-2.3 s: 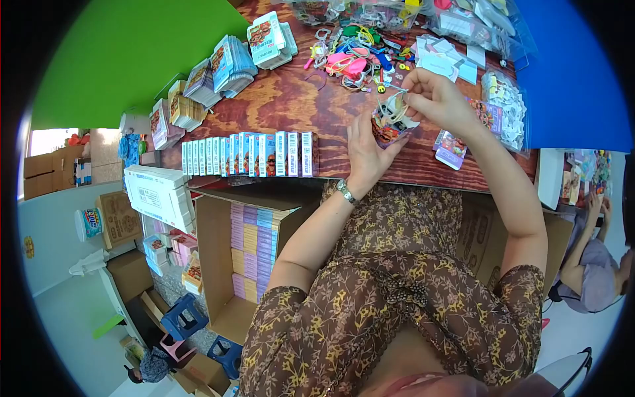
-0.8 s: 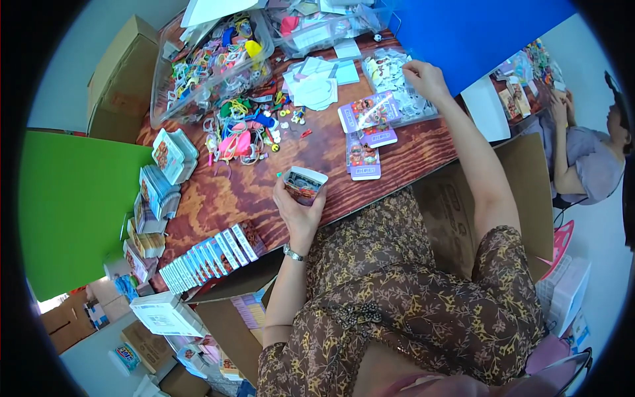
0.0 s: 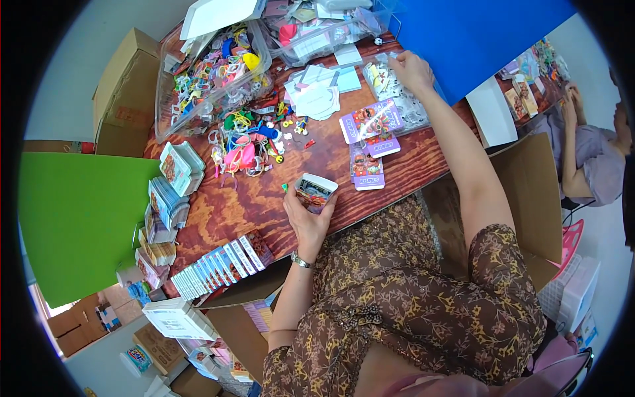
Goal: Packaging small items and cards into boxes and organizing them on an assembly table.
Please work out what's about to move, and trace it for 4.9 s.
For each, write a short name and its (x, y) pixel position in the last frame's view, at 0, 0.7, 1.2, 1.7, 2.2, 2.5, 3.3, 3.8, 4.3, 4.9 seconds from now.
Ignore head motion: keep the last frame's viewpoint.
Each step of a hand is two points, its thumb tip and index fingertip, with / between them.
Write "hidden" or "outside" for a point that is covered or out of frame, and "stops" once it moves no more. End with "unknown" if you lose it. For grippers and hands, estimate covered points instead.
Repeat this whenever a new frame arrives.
purple printed carton: (315, 193) (310, 195) (316, 195) (315, 194) (319, 188) (314, 196) (318, 186) (307, 191) (317, 200) (324, 206)
small white sticker: hidden hidden hidden hidden (398, 87) (416, 85) (309, 179) hidden hidden hidden
left hand: (334, 197)/(299, 181) (327, 199)/(294, 183) (332, 201)/(299, 180) (330, 199)/(298, 182) (334, 195)/(298, 176) (330, 200)/(299, 183) (333, 196)/(301, 175) (332, 192)/(282, 183) (326, 213)/(303, 203) (324, 225)/(315, 213)
right hand: (385, 61)/(398, 62) (400, 59)/(401, 58) (406, 96)/(412, 85) (409, 91)/(415, 87) (396, 91)/(395, 84) (414, 91)/(415, 81) (320, 186)/(315, 175) (331, 193)/(326, 178) (338, 196)/(331, 188) (344, 199)/(333, 194)

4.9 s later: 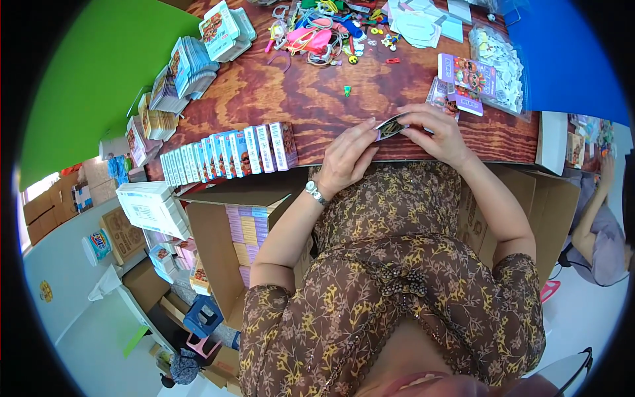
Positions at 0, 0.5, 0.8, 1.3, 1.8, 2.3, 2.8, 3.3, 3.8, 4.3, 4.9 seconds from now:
purple printed carton: (390, 128) (391, 124) (385, 121) (381, 122) (385, 125) (369, 117) (284, 141) (289, 146) stops
purple printed carton: (467, 75) (467, 75) (467, 75) (467, 75) (467, 75) (467, 75) (457, 67) (374, 96) (369, 99) (378, 115) (366, 107)
white rounded card: (418, 29) (418, 29) (418, 29) (418, 29) (418, 29) (418, 29) (418, 29) (418, 29) (418, 29) (413, 27) (386, 96)
left hand: (374, 148)/(376, 131) (374, 137)/(375, 125) (375, 133)/(373, 122) (374, 134)/(368, 120) (372, 139)/(378, 129) (358, 127)/(358, 116) (292, 135)/(290, 127) (382, 116)/(373, 86) (362, 111)/(360, 88) (397, 134)/(359, 100) (372, 125)/(337, 83)
right hand: (408, 132)/(402, 121) (410, 121)/(404, 110) (408, 128)/(404, 120) (401, 124)/(395, 116) (406, 141)/(396, 129) (413, 132)/(402, 116) (471, 86)/(459, 51) (397, 93)/(375, 79) (412, 39)/(410, 14) (424, 36)/(427, 17) (412, 90)/(399, 78)

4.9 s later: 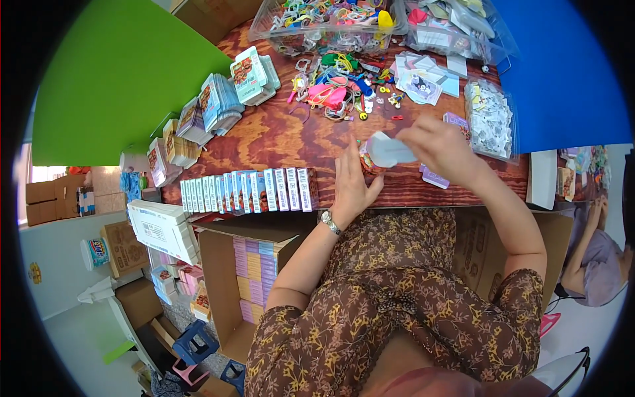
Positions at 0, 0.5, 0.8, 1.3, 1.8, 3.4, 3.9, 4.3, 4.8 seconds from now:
purple printed carton: (373, 159) (375, 169) (378, 169) (374, 173) (372, 149) (377, 166) (381, 166) stops
salmon pink pouch trinket: hidden hidden hidden (352, 78) (380, 101) (377, 169) (380, 169) stops
left hand: (378, 175)/(350, 137) (380, 182)/(356, 144) (382, 186)/(357, 149) (381, 188)/(356, 152) (382, 166)/(349, 136) (386, 178)/(356, 142) (388, 179)/(360, 142) stops
right hand: (412, 146)/(402, 136) (384, 156)/(375, 145) (365, 88)/(365, 81) (358, 68)/(363, 64) (392, 92)/(389, 85) (490, 133)/(493, 132) (480, 102)/(486, 106) (495, 123)/(498, 127) (485, 141)/(493, 142)

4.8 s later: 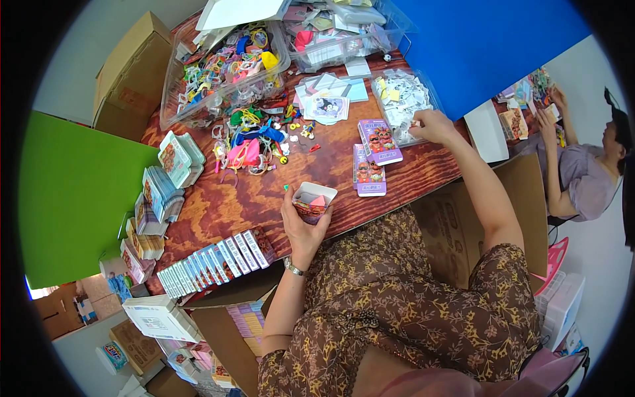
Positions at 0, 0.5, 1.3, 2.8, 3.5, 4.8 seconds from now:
purple printed carton: (313, 201) (317, 193) (296, 201) (310, 224) (308, 222) (311, 226)
small white sticker: (414, 123) (414, 102) hidden hidden hidden hidden
left hand: (328, 208)/(290, 186) (333, 200)/(297, 179) (330, 198)/(277, 187) (319, 226)/(316, 218) (319, 225)/(309, 217) (323, 230)/(319, 222)
right hand: (411, 128)/(420, 124) (403, 111)/(407, 113) (329, 196)/(322, 179) (338, 218)/(332, 215) (333, 217)/(324, 214) (344, 217)/(328, 210)

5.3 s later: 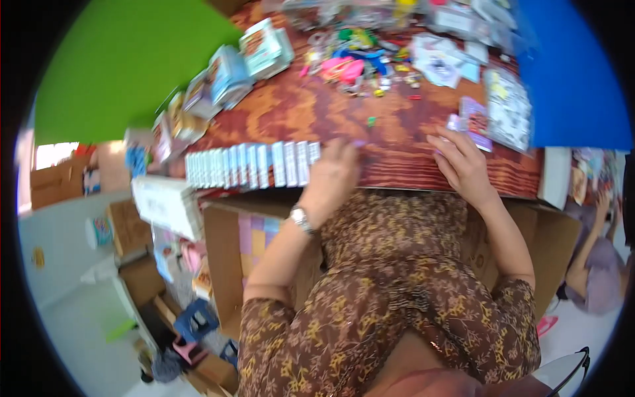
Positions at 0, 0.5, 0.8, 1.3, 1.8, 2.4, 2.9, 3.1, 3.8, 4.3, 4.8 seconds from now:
purple printed carton: (352, 149) (344, 169) (347, 163) (347, 163) (332, 160) (310, 169) stops
purple printed carton: (475, 123) (474, 118) (451, 117) (427, 202) (409, 220) (360, 184) (354, 187) (354, 187) (382, 144) (390, 139) (393, 136)
cartoon character card: (440, 67) (440, 67) (440, 67) (440, 67) (440, 67) (440, 67) (440, 67) (440, 67) (435, 69) (446, 57) (406, 129)
left hand: (356, 163)/(358, 149) (337, 158)/(341, 140) (427, 166)/(421, 116) (419, 207)/(404, 159) (407, 237)/(405, 188) (373, 207)/(350, 169) (364, 208)/(345, 174) (367, 205)/(346, 168) (395, 163)/(371, 126) (396, 156)/(381, 116) (383, 154)/(369, 111)
right hand: (440, 153)/(434, 135) (481, 140)/(469, 118) (478, 134)/(471, 113) (411, 158)/(402, 134) (355, 184)/(328, 143) (326, 181)/(299, 135) (320, 175)/(298, 129) (349, 131)/(338, 100) (442, 78)/(453, 69) (461, 61)/(459, 55) (424, 128)/(414, 118)

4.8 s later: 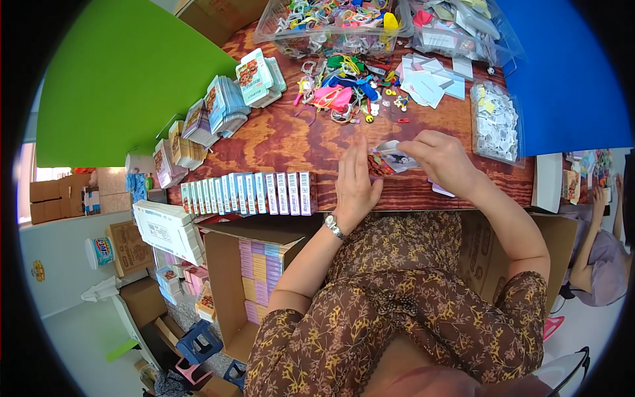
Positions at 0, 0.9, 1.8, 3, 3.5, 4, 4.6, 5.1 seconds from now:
purple printed carton: (385, 161) (369, 168) (367, 165) (362, 165) (364, 164) (369, 163) (369, 167) (380, 170)
thin colorful band trinket: hidden (338, 105) (370, 92) (359, 159) (364, 162) hidden hidden hidden
small yellow charm: hidden hidden hidden hidden (401, 104) (383, 145) hidden hidden
left hand: (377, 178)/(361, 138) (372, 184)/(344, 152) (371, 181)/(343, 149) (364, 184)/(345, 152) (368, 179)/(339, 150) (376, 177)/(346, 148) (378, 180)/(351, 148) (386, 182)/(365, 147)
right hand: (414, 152)/(404, 144) (340, 112)/(342, 101) (381, 92)/(378, 88) (379, 171)/(369, 161) (410, 108)/(402, 101) (390, 147)/(385, 137) (482, 115)/(481, 108) (484, 109)/(491, 110)

